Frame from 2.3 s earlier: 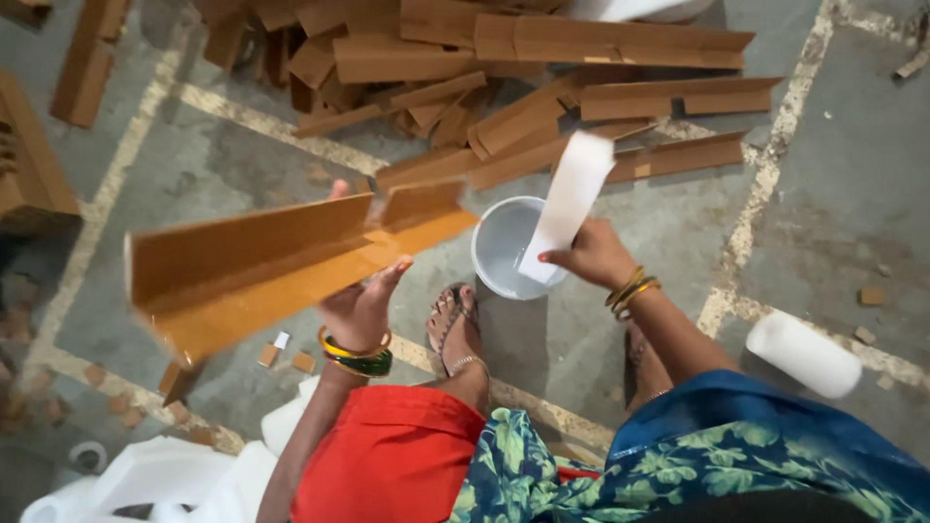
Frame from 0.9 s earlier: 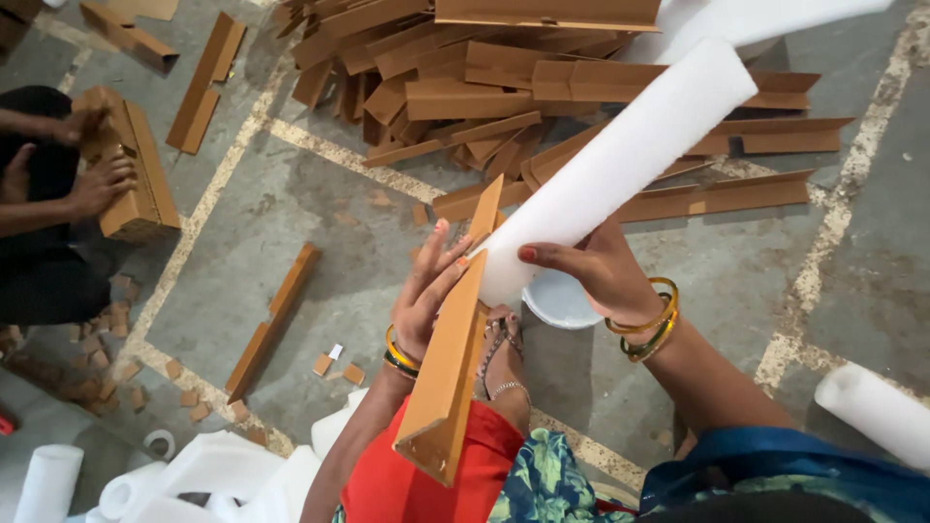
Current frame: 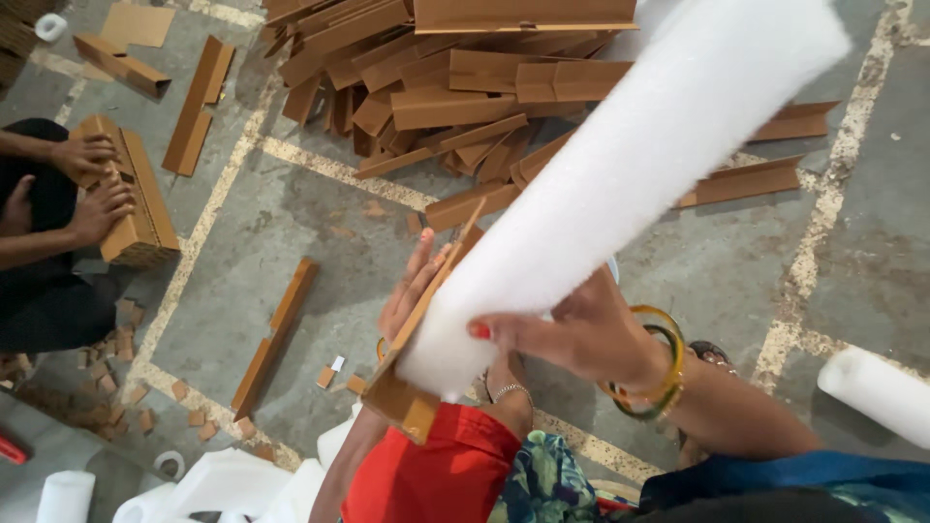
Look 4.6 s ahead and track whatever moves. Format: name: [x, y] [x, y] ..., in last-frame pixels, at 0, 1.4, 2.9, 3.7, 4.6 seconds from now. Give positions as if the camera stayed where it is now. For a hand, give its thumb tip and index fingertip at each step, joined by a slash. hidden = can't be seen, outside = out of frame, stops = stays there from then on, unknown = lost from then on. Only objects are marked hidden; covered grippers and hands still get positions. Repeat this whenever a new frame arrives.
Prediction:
notched brown cardboard angle strip: [429, 320] [426, 352] [461, 330] [397, 265] [396, 249]
long white foam piece: [618, 189] [633, 189] [599, 173] [571, 249] [669, 215]
left hand: [468, 290]/[441, 251] [502, 328]/[458, 277] [470, 299]/[457, 263] [438, 288]/[414, 252] [446, 280]/[424, 257]
right hand: [481, 336]/[471, 285] [544, 280]/[524, 238] [505, 266]/[507, 246] [568, 287]/[573, 254] [633, 258]/[616, 228]

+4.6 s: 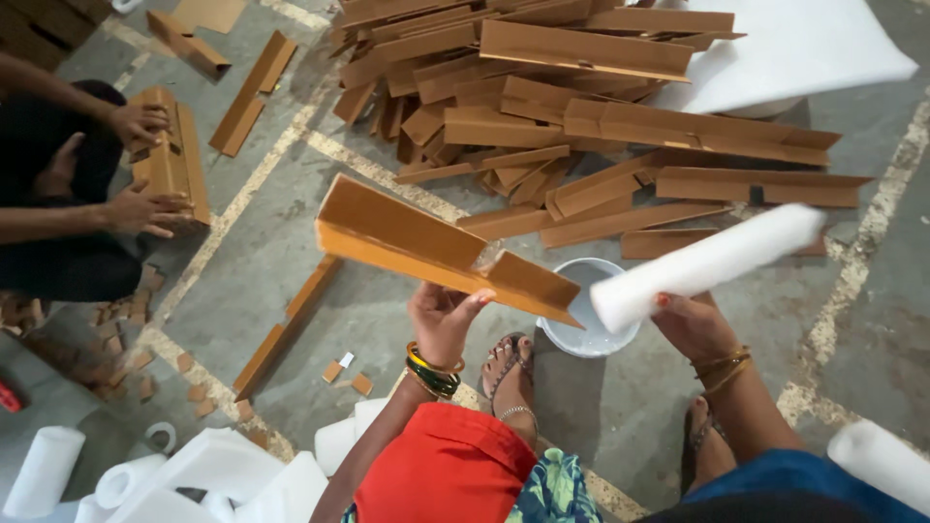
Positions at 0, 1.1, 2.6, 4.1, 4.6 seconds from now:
notched brown cardboard angle strip: [443, 256] [491, 250] [522, 302] [310, 337] [314, 341]
long white foam piece: [705, 266] [692, 386] [662, 302] [670, 259] [648, 248]
left hand: [486, 293]/[468, 268] [531, 317]/[520, 271] [502, 297]/[501, 275] [309, 341]/[311, 339] [315, 351]/[323, 352]
right hand: [665, 301]/[651, 271] [600, 337]/[602, 305] [643, 333]/[642, 311] [658, 272]/[667, 263] [634, 260]/[640, 240]

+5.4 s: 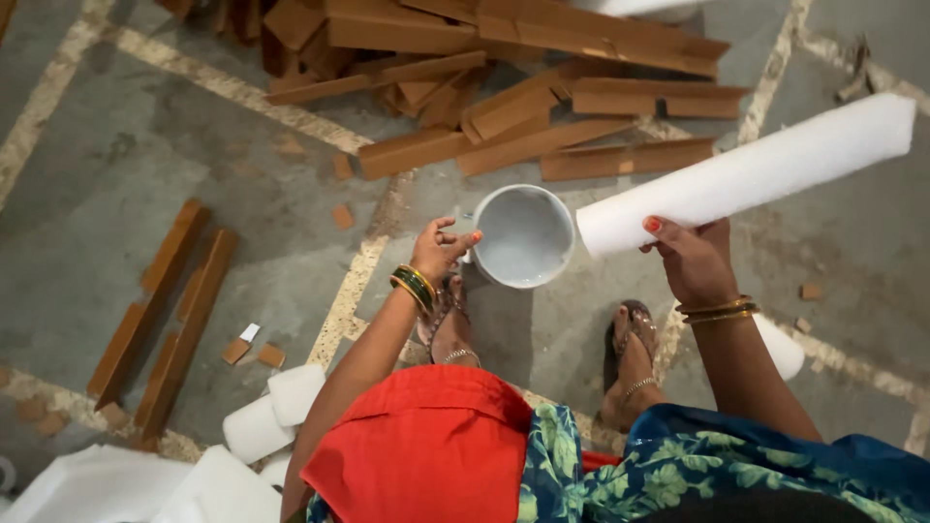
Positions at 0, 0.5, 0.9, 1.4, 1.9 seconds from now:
long white foam piece: [744, 174] [788, 196] [779, 201] [778, 210] [763, 235]
small glue bucket: [520, 237] [532, 243] [540, 248] [531, 244] [531, 244]
left hand: [476, 240]/[452, 223] [467, 258]/[466, 245] [460, 268]/[467, 251] [405, 210]/[384, 174] [469, 166]/[462, 111]
right hand: [648, 223]/[657, 207] [682, 237]/[692, 221] [684, 242]/[697, 225] [697, 244]/[703, 230] [698, 258]/[702, 247]

